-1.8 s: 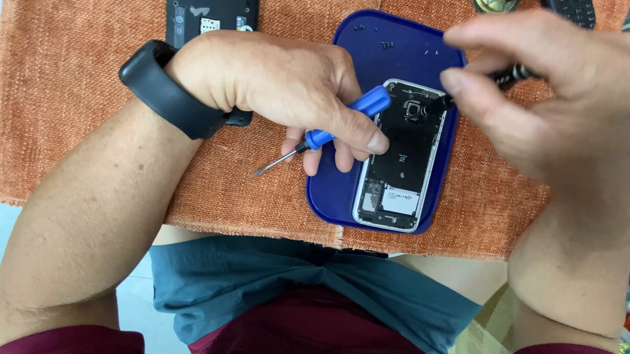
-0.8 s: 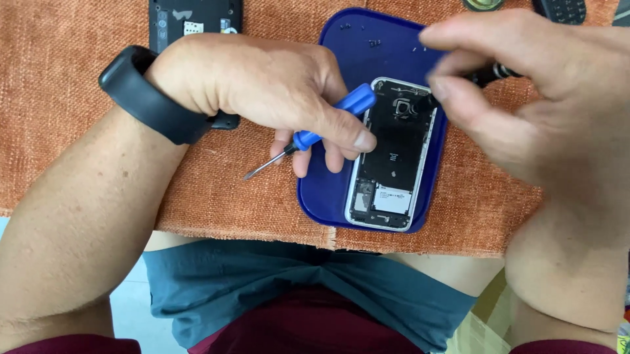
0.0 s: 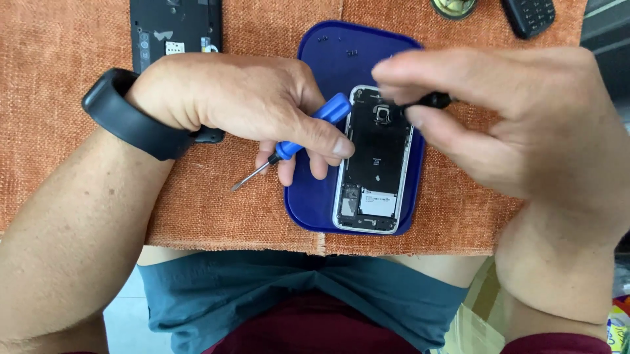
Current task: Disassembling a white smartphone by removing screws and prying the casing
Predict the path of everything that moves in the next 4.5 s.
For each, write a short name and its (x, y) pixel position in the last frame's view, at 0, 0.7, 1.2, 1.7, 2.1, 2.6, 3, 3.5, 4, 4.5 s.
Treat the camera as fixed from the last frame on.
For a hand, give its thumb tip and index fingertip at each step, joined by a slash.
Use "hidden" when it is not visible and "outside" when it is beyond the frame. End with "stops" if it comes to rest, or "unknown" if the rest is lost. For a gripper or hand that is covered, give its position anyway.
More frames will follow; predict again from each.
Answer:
blue-handled screwdriver: (290, 148) (285, 151) (279, 154) (277, 154) (281, 153) (280, 152) (281, 152) (280, 152) (288, 151) (299, 153)
black precision screwdriver: (429, 101) (451, 83) (431, 97) (451, 81) (447, 83) (436, 95) (448, 85) (427, 97) (432, 94) (441, 89)
left hand: (348, 153)/(324, 174) (352, 157)/(320, 183) (347, 169)/(315, 186) (347, 170)/(313, 185) (348, 166)/(314, 183) (348, 166)/(313, 182) (349, 165)/(314, 184) (345, 162)/(315, 180) (352, 156)/(315, 180) (363, 133)/(338, 170)
right hand: (405, 99)/(386, 71) (419, 73)/(401, 41) (403, 87)/(382, 70) (416, 69)/(403, 40) (417, 82)/(395, 40) (397, 80)/(386, 60) (403, 70)/(404, 41) (412, 98)/(383, 62) (416, 80)/(385, 56) (410, 68)/(397, 54)

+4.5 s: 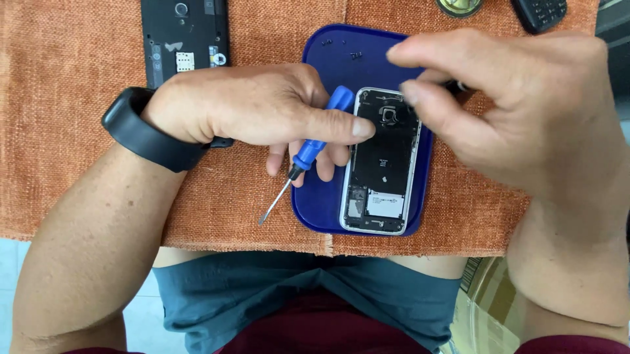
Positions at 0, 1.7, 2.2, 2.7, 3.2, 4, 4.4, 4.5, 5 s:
blue-handled screwdriver: (308, 154) (284, 139) stops
black precision screwdriver: (449, 88) (471, 76) (457, 95) (442, 82) (451, 92) (451, 95) (451, 78) (445, 86) (459, 80)
left hand: (371, 134)/(347, 171) outside (392, 242)/(384, 192) (408, 243)/(392, 206) (414, 236)/(390, 201) (411, 232)/(393, 203) (411, 235)/(389, 202) (411, 235)/(388, 202) (405, 236)/(384, 203)
right hand: (418, 67)/(403, 55) (432, 65)/(422, 22) (445, 88)/(410, 50) (403, 81)/(394, 42) (439, 86)/(403, 47) (428, 73)/(418, 61) (437, 70)/(407, 39) (419, 87)/(400, 42) (437, 50)/(426, 24)

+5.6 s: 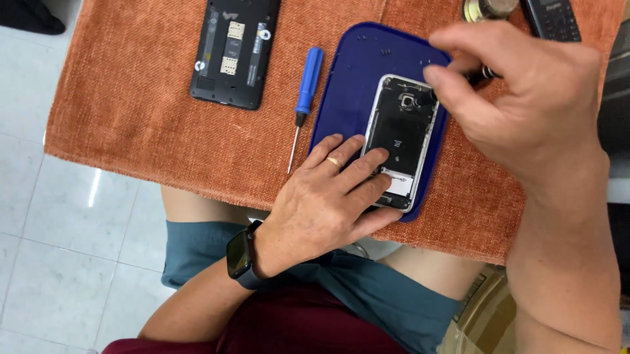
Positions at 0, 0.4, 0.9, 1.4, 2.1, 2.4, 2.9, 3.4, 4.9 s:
black precision screwdriver: (472, 78) (470, 72) (465, 76) (473, 73) (452, 84) (465, 77) (473, 71) (456, 80) (465, 75)
right hand: (440, 56)/(437, 37) (456, 65)/(432, 35) (441, 67)/(428, 36) (456, 69)/(445, 23) (451, 72)/(420, 42) (450, 66)/(428, 29) (436, 58)/(441, 26) (452, 74)/(423, 37) (441, 66)/(435, 35)

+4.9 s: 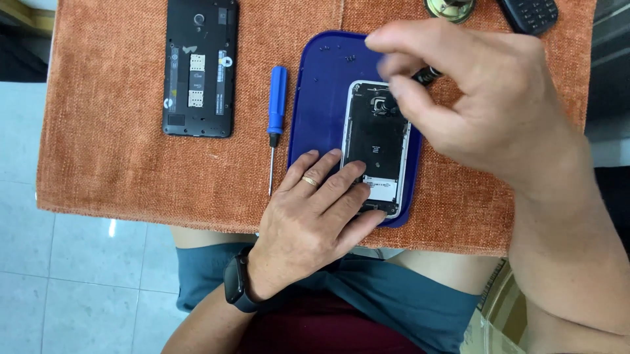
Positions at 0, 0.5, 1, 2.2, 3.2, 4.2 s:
right hand: (398, 71)/(382, 42) (393, 63)/(386, 39) (399, 58)/(384, 33) (403, 70)/(377, 40) (401, 61)/(385, 41) (402, 74)/(375, 48)

